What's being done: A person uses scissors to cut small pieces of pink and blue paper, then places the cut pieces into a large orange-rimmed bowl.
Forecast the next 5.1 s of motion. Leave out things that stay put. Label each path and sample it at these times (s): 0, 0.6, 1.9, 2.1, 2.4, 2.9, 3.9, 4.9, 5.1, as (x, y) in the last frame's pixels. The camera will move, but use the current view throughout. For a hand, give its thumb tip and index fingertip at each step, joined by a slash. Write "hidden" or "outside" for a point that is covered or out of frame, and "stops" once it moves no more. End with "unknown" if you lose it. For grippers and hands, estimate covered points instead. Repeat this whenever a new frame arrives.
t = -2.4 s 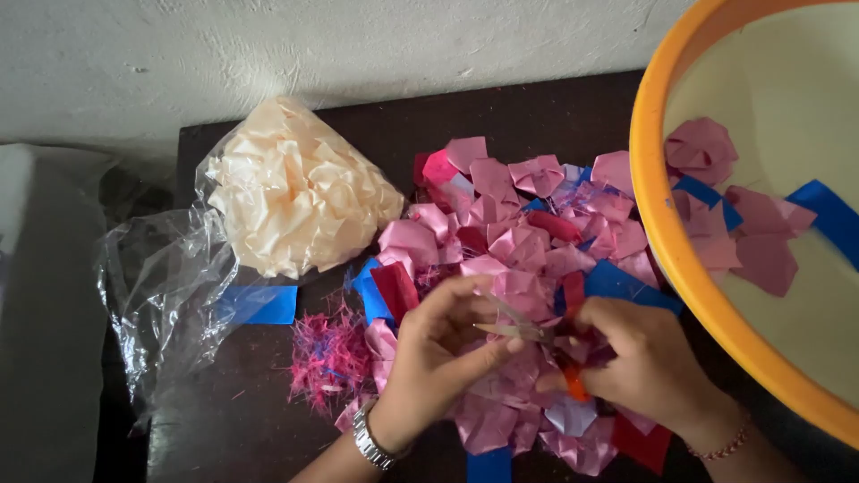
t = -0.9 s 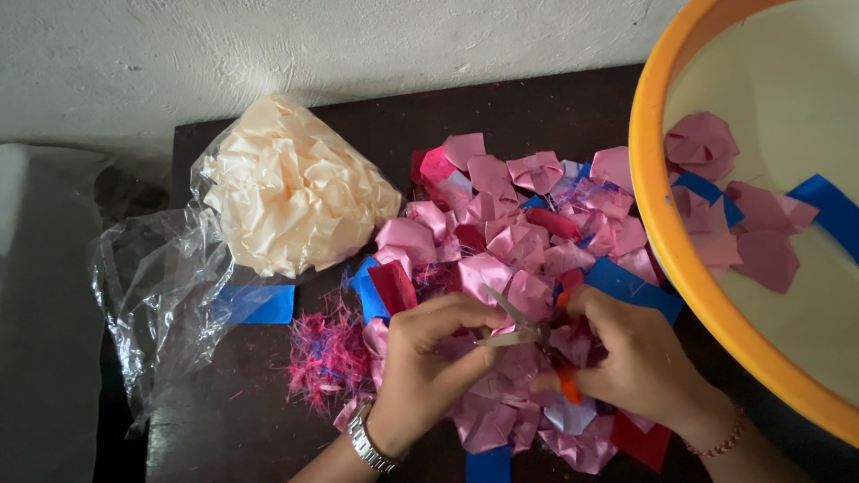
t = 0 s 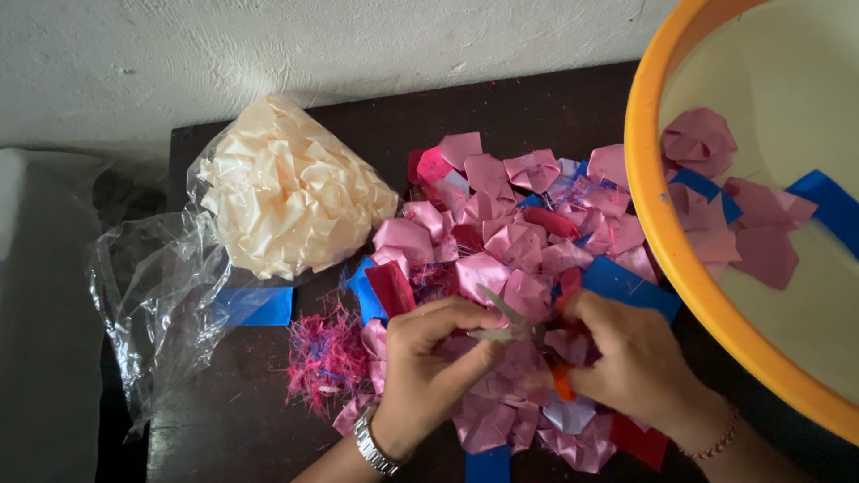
orange-handled scissors: (530, 330) (526, 327) (528, 330) (527, 330) (526, 330) (528, 329) (641, 316) (590, 295) (584, 291)
folded pink ribbon petal: (494, 335) (483, 338) (492, 344) (492, 344) (492, 346) (495, 346) (545, 334) (514, 331) (511, 332)
left hand: (508, 335)/(509, 326) (481, 318)/(473, 315) (489, 324)/(482, 335) (493, 327)/(491, 332) (486, 330)/(489, 333) (491, 330)/(492, 336) (515, 341)/(525, 332) (486, 326)/(481, 264) (506, 333)/(494, 286)
right hand: (530, 386)/(564, 325) (529, 378)/(568, 336) (522, 389)/(579, 352) (522, 393)/(573, 349) (521, 392)/(574, 350) (525, 383)/(572, 342) (558, 349)/(580, 311) (515, 353)/(537, 328) (535, 363)/(534, 350)

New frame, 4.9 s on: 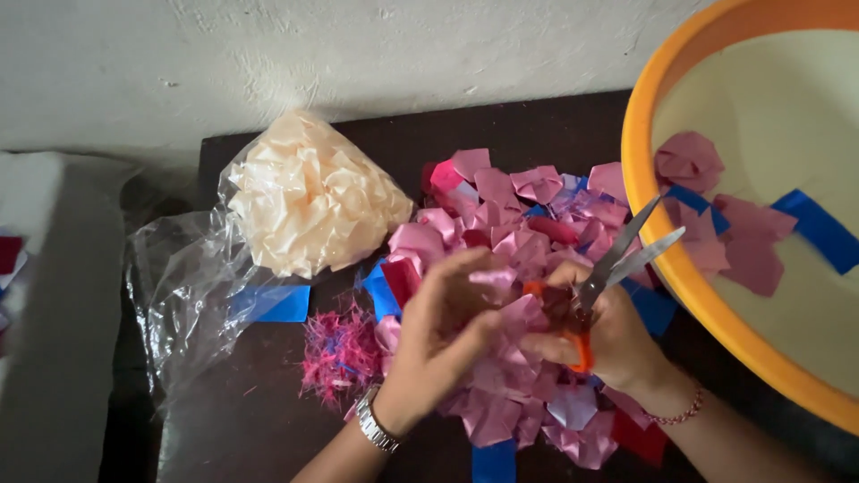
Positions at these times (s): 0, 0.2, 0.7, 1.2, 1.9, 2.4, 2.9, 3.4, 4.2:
orange-handled scissors: (591, 288) (585, 283) (606, 271) (620, 271) (611, 323) (697, 362) outside outside outside
folded pink ribbon petal: (521, 322) (518, 321) (517, 339) (519, 330) (506, 326) (534, 371) outside outside outside
blue ribbon strip: (493, 463) (493, 463) (493, 463) (493, 463) (493, 463) (493, 463) (493, 463) (493, 463) (466, 447)
left hand: (497, 311)/(493, 254) (514, 320)/(504, 277) (488, 300)/(490, 275) (511, 320)/(511, 282) (508, 327)/(489, 271) (407, 328)/(459, 281) (493, 382)/(491, 350) outside/(516, 476) (449, 469)/(468, 459)
right hand: (521, 342)/(542, 319) (541, 347)/(539, 340) (538, 326)/(547, 303) (547, 325)/(566, 286) (534, 340)/(560, 310) (577, 392)/(612, 362) (836, 431)/(831, 430) outside outside

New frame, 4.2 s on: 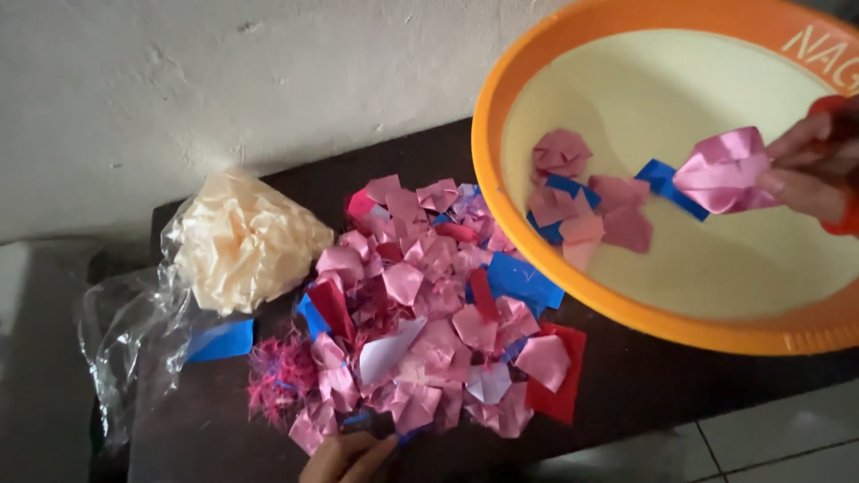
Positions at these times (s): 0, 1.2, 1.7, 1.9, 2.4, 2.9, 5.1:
orange-handled scissors: (843, 161) hidden hidden hidden (468, 293) (452, 270) (474, 364)
folded pink ribbon petal: (725, 170) (567, 215) stops
blue ribbon strip: (407, 436) (392, 260) stops
folded pink ribbon petal: (438, 195) (438, 195) (427, 189) (410, 161) (386, 176) (378, 198) (405, 324)
left hand: (386, 454)/(395, 439) (373, 325)/(394, 269) (420, 187)/(418, 194) (407, 180)/(406, 169) (387, 195)/(365, 200) (372, 218)/(367, 209) (378, 323)/(382, 333)

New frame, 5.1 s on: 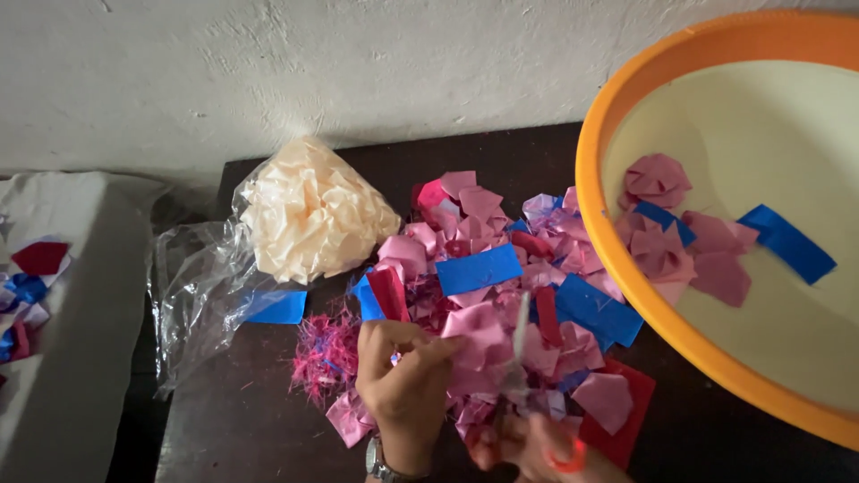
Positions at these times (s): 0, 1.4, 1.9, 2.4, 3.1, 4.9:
orange-handled scissors: (514, 380) hidden hidden hidden (516, 390) (513, 411)
folded pink ribbon petal: (475, 334) (465, 344) (466, 334) (468, 341) (479, 346) (463, 317)
left hand: (451, 329)/(457, 341) (453, 331)/(454, 341) (446, 329)/(452, 340) (438, 336)/(452, 346) (452, 338)/(451, 346) (447, 332)/(455, 306)

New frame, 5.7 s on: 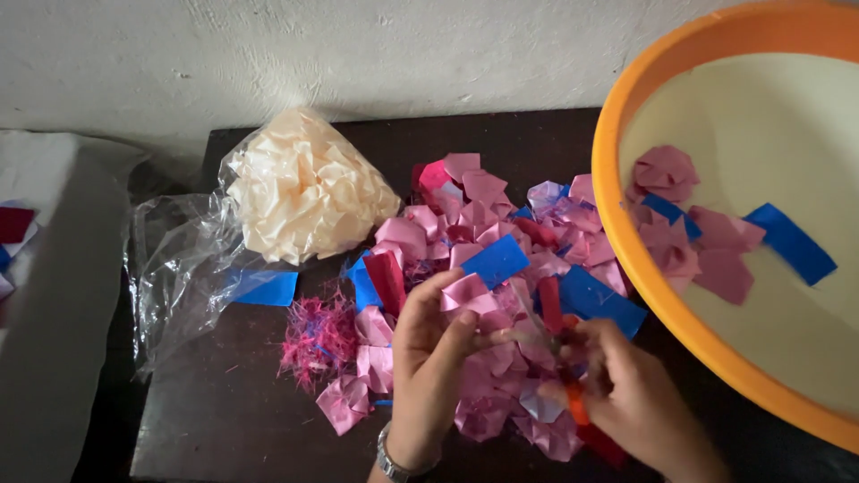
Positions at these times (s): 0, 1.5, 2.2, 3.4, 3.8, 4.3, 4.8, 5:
orange-handled scissors: (553, 349) (537, 395) (560, 349) (544, 351) stops
folded pink ribbon petal: (467, 298) (451, 305) (448, 304) (460, 316) (464, 318) stops
left hand: (470, 313)/(460, 275) (460, 312)/(471, 288) (472, 312)/(472, 279) (483, 319)/(468, 310) (491, 323)/(473, 312) (498, 325)/(478, 309) stops
right hand: (547, 397)/(569, 341) (525, 449)/(532, 422) (564, 397)/(571, 352) (551, 401)/(567, 362) (550, 398)/(571, 365) (546, 398)/(568, 367) (547, 394)/(571, 367) (546, 397)/(576, 372)

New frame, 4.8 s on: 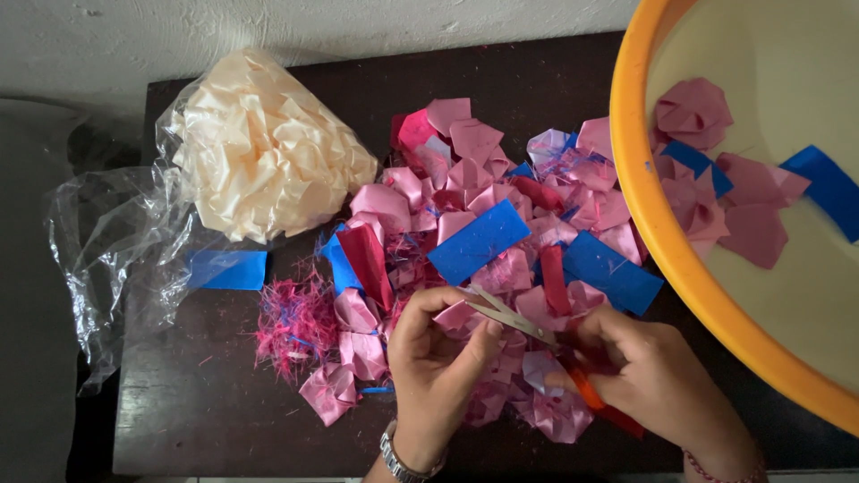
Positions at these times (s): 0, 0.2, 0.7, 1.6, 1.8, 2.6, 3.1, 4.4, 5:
orange-handled scissors: (548, 337) (548, 338) (570, 330) (568, 311) (565, 315) (558, 317) (559, 318) (559, 317) (556, 323)
folded pink ribbon petal: (458, 315) (458, 315) (460, 311) (459, 307) (464, 310) (472, 310) (476, 313) (483, 317) (484, 320)
left hand: (495, 323)/(471, 306) (495, 323)/(470, 307) (493, 321)/(465, 305) (478, 311)/(480, 298) (484, 315)/(483, 304) (492, 320)/(495, 306) (500, 320)/(505, 308) (503, 321)/(502, 331) (495, 319)/(509, 323)
right hand: (551, 383)/(578, 352) (550, 386)/(583, 358) (557, 386)/(581, 317) (595, 347)/(619, 310) (579, 348)/(612, 315) (589, 342)/(608, 317) (595, 339)/(608, 320) (592, 344)/(609, 322) (585, 351)/(604, 327)

